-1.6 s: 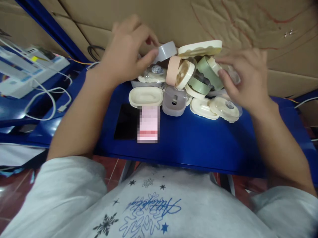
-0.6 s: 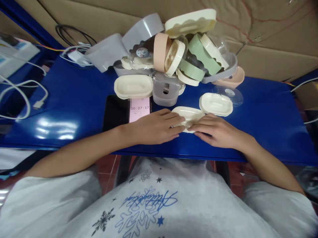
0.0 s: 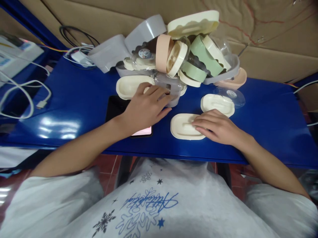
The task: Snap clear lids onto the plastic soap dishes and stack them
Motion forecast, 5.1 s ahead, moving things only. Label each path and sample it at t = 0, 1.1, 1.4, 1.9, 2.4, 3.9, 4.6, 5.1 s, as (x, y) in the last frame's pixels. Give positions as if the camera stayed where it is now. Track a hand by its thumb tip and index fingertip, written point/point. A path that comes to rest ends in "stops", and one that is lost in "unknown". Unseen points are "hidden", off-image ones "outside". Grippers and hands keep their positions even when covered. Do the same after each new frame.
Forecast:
pink soap dish: (163, 53) (163, 53) (163, 53) (172, 35) (181, 46) (211, 97) (191, 125) (192, 125)
cream soap dish base: (188, 126) (188, 127) (189, 127) (191, 126) (190, 125) (190, 125) (187, 137) hidden
cream soap dish base: (177, 58) (177, 58) (177, 58) (177, 58) (189, 67) (173, 61) stops
clear lid with sticker: (231, 96) (231, 96) (231, 96) (231, 96) (231, 96) (231, 96) (231, 96) (217, 104)
left hand: (169, 107)/(175, 100) (137, 68)/(143, 62) (165, 68)/(155, 47) (175, 40)/(172, 19) (176, 66)/(174, 53) (175, 117)/(192, 106) (175, 136)/(180, 131) (175, 132)/(176, 131)
right hand: (197, 128)/(191, 125) (198, 127)/(191, 126) (198, 127)/(191, 126) (198, 127)/(192, 124) (192, 124)/(187, 111) (211, 119)/(247, 87) (193, 142)/(184, 134) unknown

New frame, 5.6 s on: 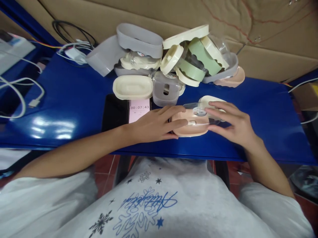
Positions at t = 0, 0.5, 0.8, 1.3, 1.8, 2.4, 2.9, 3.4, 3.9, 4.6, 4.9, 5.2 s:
pink soap dish: (190, 124) (187, 125) (186, 125) (189, 124) (255, 103) (249, 100) stops
small grey soap dish: (166, 90) (166, 90) (166, 90) (166, 90) (166, 83) (172, 93) (183, 98) (187, 115) (181, 126) (183, 125) (179, 124) (184, 132)
cream soap dish base: (213, 104) (213, 104) (213, 104) (213, 104) (213, 104) (205, 109) (198, 119) (185, 133) (177, 139) hidden hidden hidden
clear lid with sticker: (198, 112) (187, 122) (187, 121) (189, 121) (260, 98) (254, 95) stops
clear lid with sticker: hidden hidden hidden hidden hidden hidden hidden (178, 95) (178, 95) (178, 95) (178, 98) (197, 106)
left hand: (177, 134)/(187, 121) (177, 138)/(190, 116) (178, 134)/(189, 112) (178, 137)/(193, 112) (170, 111)/(178, 100) (168, 104)/(173, 102) (173, 102)/(175, 102) (178, 131)/(173, 121) (174, 143)/(175, 137) (172, 146)/(173, 135) (169, 136)/(169, 129) (171, 143)/(172, 134)
right hand: (207, 127)/(205, 109) (196, 138)/(193, 117) (195, 137)/(193, 118) (198, 134)/(194, 118) (251, 114)/(271, 98) (208, 125)/(200, 116) (200, 133)/(190, 128) (193, 144)/(181, 143) (193, 136)/(184, 127) (196, 136)/(187, 126) (199, 113)/(189, 102) (195, 119)/(199, 98)

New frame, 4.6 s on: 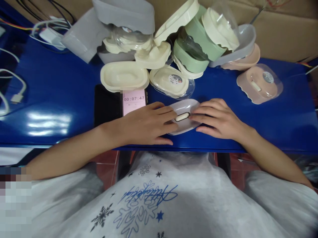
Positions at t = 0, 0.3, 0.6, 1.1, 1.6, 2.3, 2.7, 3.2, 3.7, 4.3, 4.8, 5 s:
small grey soap dish: (182, 116) (178, 116) (183, 125) (181, 113) (183, 115) (182, 116) (181, 115) (185, 113) (233, 87) (236, 84) stops
cream soap dish base: (169, 80) (169, 80) (169, 80) (169, 80) (169, 80) (169, 80) (169, 80) (169, 80) (169, 80) (169, 80) (169, 80) (170, 87)
clear lid with sticker: (176, 82) (176, 86) (198, 95) (210, 90) (185, 112) (185, 113) (184, 112) (188, 110) (237, 84) (244, 78) stops
left hand: (171, 140)/(172, 128) (168, 129)/(168, 122) (170, 136)/(171, 127) (171, 125)/(177, 109) (176, 132)/(185, 98) (175, 128)/(187, 101) (173, 126)/(186, 101) (173, 125)/(186, 99) (156, 88)/(156, 84) (151, 81)/(152, 61) (148, 82)/(152, 69) (147, 75)/(153, 64)
right hand: (197, 128)/(187, 117) (201, 103)/(189, 90) (196, 109)/(201, 85) (208, 111)/(209, 86) (194, 129)/(185, 109) (195, 134)/(189, 111) (194, 132)/(188, 111) (198, 127)/(191, 107) (229, 104)/(238, 78) (209, 109)/(205, 98) (200, 109)/(194, 101) (191, 103)/(184, 93)

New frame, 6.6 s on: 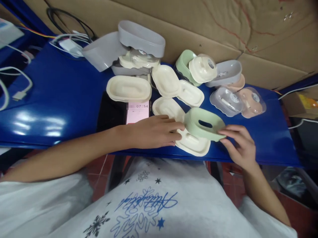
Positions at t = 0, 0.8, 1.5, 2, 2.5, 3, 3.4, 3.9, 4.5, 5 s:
green soap dish: (205, 124) (196, 131) (198, 145) (201, 142) (192, 137) (192, 138) (190, 140) (190, 135) (222, 131) (229, 128)
cream soap dish base: (168, 110) (168, 110) (168, 110) (168, 110) (168, 110) (168, 110) (168, 110) (168, 110) (171, 107) (178, 116)
clear lid with sticker: (206, 66) (206, 66) (206, 66) (207, 64) (224, 79) (193, 132) (190, 137) (192, 132) (226, 128) (251, 125)
left hand: (175, 140)/(177, 138) (174, 130)/(183, 133) (181, 149)/(184, 149) (178, 140)/(186, 141) (177, 144)/(177, 142) (174, 141)/(184, 145) (174, 143)/(178, 148) (178, 141)/(182, 141) (172, 130)/(172, 125) (172, 133)/(177, 127)
right hand: (221, 138)/(218, 131) (202, 152)/(202, 141) (212, 90)/(215, 62) (208, 86)/(207, 51) (215, 112)/(229, 69) (195, 154)/(194, 127) (192, 156)/(190, 137) (194, 153)/(196, 131) (223, 144)/(230, 126) (210, 126)/(202, 109)

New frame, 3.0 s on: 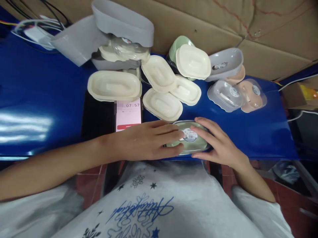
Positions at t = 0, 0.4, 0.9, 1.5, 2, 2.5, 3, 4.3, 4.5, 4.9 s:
green soap dish: (189, 138) (187, 141) (187, 135) (221, 129) (228, 126) stops
green soap dish: (178, 49) (178, 49) (178, 49) (178, 49) (178, 49) (178, 49) (178, 49) (178, 49) (178, 49) (186, 55)
cream soap dish base: (162, 104) (162, 104) (162, 104) (164, 105) (172, 115) (173, 119) (173, 121) (179, 128) (176, 124) (176, 124)
cream soap dish base: (193, 61) (193, 61) (193, 61) (193, 61) (193, 61) (193, 61) (196, 80) (231, 72) (222, 75) (213, 97)
cream soap dish base: (186, 90) (186, 90) (186, 90) (186, 90) (186, 90) (185, 92) (191, 103) stops
clear lid with sticker: (189, 135) (186, 139) (188, 134) (226, 127) (260, 127) stops
left hand: (169, 143)/(180, 146) (169, 145)/(174, 150) (174, 143)/(178, 142) (167, 130)/(167, 124) (167, 133)/(172, 127) (165, 132)/(168, 126) (163, 129)/(162, 126) (165, 134)/(162, 134) (165, 132)/(161, 132) (164, 132)/(162, 132)
right hand: (192, 155)/(191, 128) (190, 156)/(187, 138) (192, 154)/(192, 131) (222, 142)/(229, 124) (208, 124)/(199, 107) (192, 109)/(189, 102) (200, 104)/(198, 100) (222, 87)/(221, 83) (215, 87)/(212, 80) (192, 82)/(192, 74)

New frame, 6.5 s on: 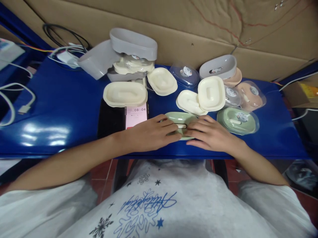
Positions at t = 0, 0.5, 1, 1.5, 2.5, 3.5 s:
green soap dish: (181, 125) (182, 126) (181, 126) (177, 128) (179, 128) (212, 129)
clear lid with sticker: (186, 74) (186, 74) (186, 73) (179, 102) (176, 124) (216, 128)
left hand: (173, 135)/(177, 136) (173, 136)/(177, 135) (174, 137)/(183, 126) (175, 138)/(190, 123) (171, 138)/(172, 130) (174, 136)/(179, 130)
right hand: (188, 141)/(185, 134) (206, 107)/(207, 106) (185, 85)/(188, 65) (197, 119)/(194, 95) (188, 142)/(182, 124) (216, 143)/(219, 126)

